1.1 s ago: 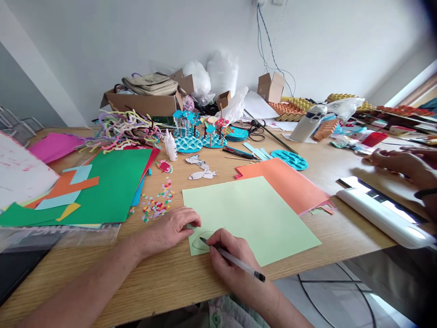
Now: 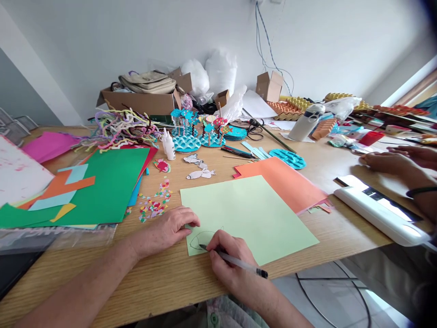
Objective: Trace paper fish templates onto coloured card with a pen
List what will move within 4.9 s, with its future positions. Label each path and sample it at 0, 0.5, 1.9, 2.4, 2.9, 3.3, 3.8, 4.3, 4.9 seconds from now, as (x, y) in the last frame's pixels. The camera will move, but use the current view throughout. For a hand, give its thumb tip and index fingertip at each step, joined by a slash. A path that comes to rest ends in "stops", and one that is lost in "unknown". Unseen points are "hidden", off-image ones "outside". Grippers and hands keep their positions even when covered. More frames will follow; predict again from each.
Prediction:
right hand: (218, 254)/(213, 257) (217, 250)/(213, 254) (217, 252)/(213, 256) (212, 247)/(208, 251) (218, 253)/(215, 257) (216, 250)/(212, 254) (212, 247)/(208, 251) (218, 253)/(213, 255) (214, 249)/(211, 253)

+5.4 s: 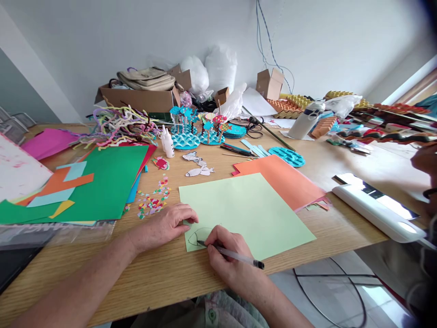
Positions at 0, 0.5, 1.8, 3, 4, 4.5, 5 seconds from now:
left hand: (188, 227)/(198, 227) (188, 226)/(198, 227) (189, 226)/(198, 227) (191, 226)/(192, 234) stops

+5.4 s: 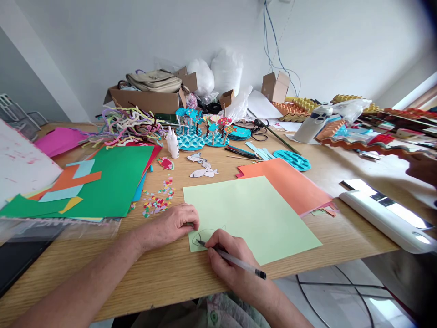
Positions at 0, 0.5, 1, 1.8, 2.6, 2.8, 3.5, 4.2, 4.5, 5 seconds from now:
clear ballpoint pen with black ends: (231, 258) (231, 258) (230, 258) (231, 254) (231, 254) (232, 254) (231, 254) (236, 257) (237, 257) (265, 263)
right hand: (214, 252)/(210, 254) (213, 251)/(209, 254) (214, 251)/(209, 253) (214, 243)/(210, 247) (214, 244)/(210, 247) (215, 245)/(211, 248) (214, 245)/(211, 247) (219, 250)/(216, 254) (220, 252)/(216, 256) (239, 244)/(235, 247)

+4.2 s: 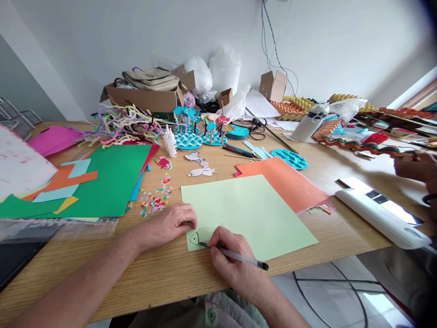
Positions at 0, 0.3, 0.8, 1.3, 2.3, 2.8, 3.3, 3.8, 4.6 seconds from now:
clear ballpoint pen with black ends: (234, 255) (234, 256) (262, 260) (266, 253) (283, 238) (242, 193) (218, 170) stops
left hand: (192, 226)/(194, 233) (194, 225)/(194, 234) (193, 226)/(195, 234) (204, 255)/(214, 262) (176, 208)/(175, 197) (191, 187)/(192, 175) (187, 178)/(196, 169) (188, 174)/(196, 170) (195, 159)/(195, 156)
right hand: (216, 249)/(214, 252) (217, 251)/(213, 254) (236, 242)/(232, 246) (253, 246)/(242, 245) (269, 232)/(265, 221) (237, 190)/(228, 183) (215, 176)/(212, 165) stops

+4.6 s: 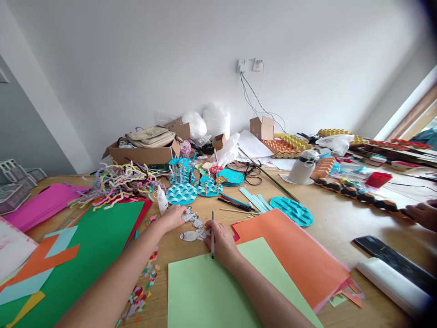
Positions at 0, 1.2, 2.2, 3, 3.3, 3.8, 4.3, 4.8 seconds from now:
clear ballpoint pen with black ends: (212, 235) (222, 228) (223, 302) (215, 324) (213, 325) (213, 326) (213, 326) outside
white striped paper fish template: (186, 211) (181, 217) (191, 314) (189, 326) stops
left hand: (188, 218)/(188, 212) (173, 220)/(178, 224) (158, 304)/(177, 310) (169, 313)/outside (177, 322)/outside (178, 327)/outside stops
right hand: (210, 241)/(205, 229) (214, 224)/(211, 218) (211, 312)/(206, 298) (211, 316)/(201, 313) (208, 314)/(199, 313) (209, 318)/(199, 315) (209, 315)/(197, 317) (206, 326)/outside

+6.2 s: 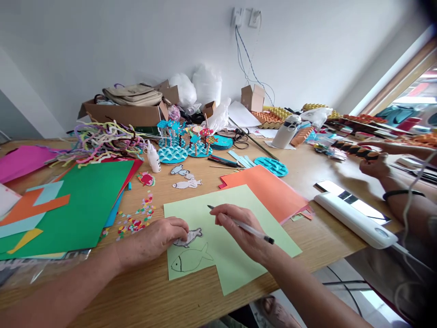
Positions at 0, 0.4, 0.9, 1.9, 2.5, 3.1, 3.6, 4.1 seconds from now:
clear ballpoint pen with black ends: (242, 224) (235, 234) (227, 242) (227, 232) (225, 235) (224, 237) (210, 235) (209, 234)
left hand: (182, 236)/(190, 247) (183, 237)/(188, 248) (182, 238)/(187, 248) (183, 235)/(189, 242) (177, 237)/(188, 242) (183, 237)/(190, 241) (182, 237)/(191, 235) (182, 238)/(189, 239)
right hand: (220, 215)/(211, 217) (214, 231)/(211, 234) (207, 238)/(203, 241) (204, 234)/(205, 234) unknown

